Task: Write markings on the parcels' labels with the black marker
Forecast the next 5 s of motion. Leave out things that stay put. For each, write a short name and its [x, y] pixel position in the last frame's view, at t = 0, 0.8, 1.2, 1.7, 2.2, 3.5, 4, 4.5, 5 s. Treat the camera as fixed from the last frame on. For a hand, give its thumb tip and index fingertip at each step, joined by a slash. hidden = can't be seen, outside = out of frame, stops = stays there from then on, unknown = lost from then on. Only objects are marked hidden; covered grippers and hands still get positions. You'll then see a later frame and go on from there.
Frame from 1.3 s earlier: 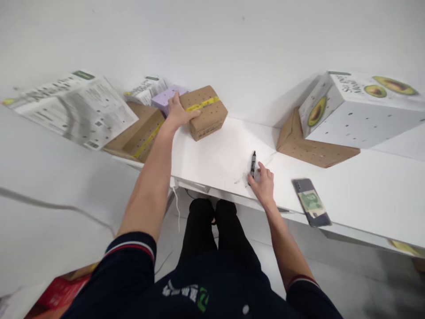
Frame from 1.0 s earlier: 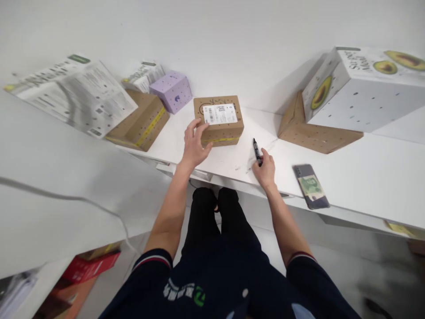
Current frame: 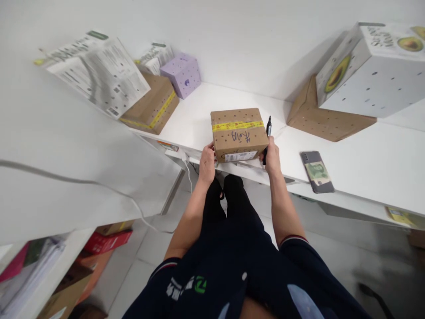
small cardboard box with yellow tape and white label: [239, 135] [238, 133] [240, 135] [239, 128] [234, 129] [234, 126] [233, 128] [236, 134] [229, 125]
black marker: [267, 139] [271, 141] [272, 145] [270, 149] [258, 149] [273, 143] [265, 147] [277, 146] [265, 141]
left hand: [209, 149]/[214, 144] [219, 154]/[215, 143] [220, 159]/[214, 144] [223, 150]/[222, 137] [225, 148]/[227, 135] [207, 143]/[203, 142] [210, 139]/[208, 131] [200, 143]/[203, 144] [200, 141]/[198, 142]
right hand: [271, 136]/[262, 150] [264, 143]/[259, 139] [266, 146]/[261, 144] [269, 144]/[261, 151] [249, 146]/[251, 148] [257, 147]/[262, 138] [255, 152]/[256, 150] [263, 148]/[267, 139] [250, 146]/[256, 136]

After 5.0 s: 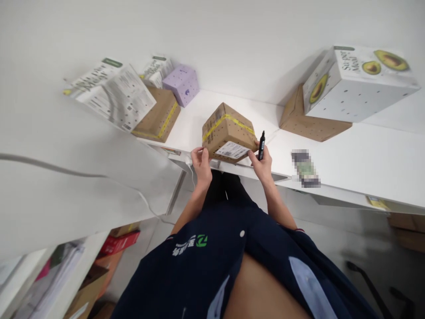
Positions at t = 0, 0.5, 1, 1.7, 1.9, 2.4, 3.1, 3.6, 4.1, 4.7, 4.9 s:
black marker: [261, 146] [254, 153] [259, 152] [258, 141] [262, 138] [269, 141] [308, 114] [245, 102] [251, 101] [247, 103] [246, 104]
left hand: [206, 149]/[203, 150] [223, 149]/[220, 143] [225, 150]/[221, 143] [222, 155]/[214, 143] [223, 153]/[216, 140] [227, 154]/[217, 142] [231, 147]/[230, 143] [241, 136]/[233, 125] stops
right hand: [248, 151]/[253, 142] [246, 156]/[245, 152] [251, 152]/[250, 148] [250, 147]/[255, 133] [252, 145]/[258, 131] [267, 142]/[265, 132] [290, 123]/[283, 106] [231, 95]/[229, 101] [234, 103]/[237, 107] [232, 106]/[235, 111] [232, 106]/[234, 111]

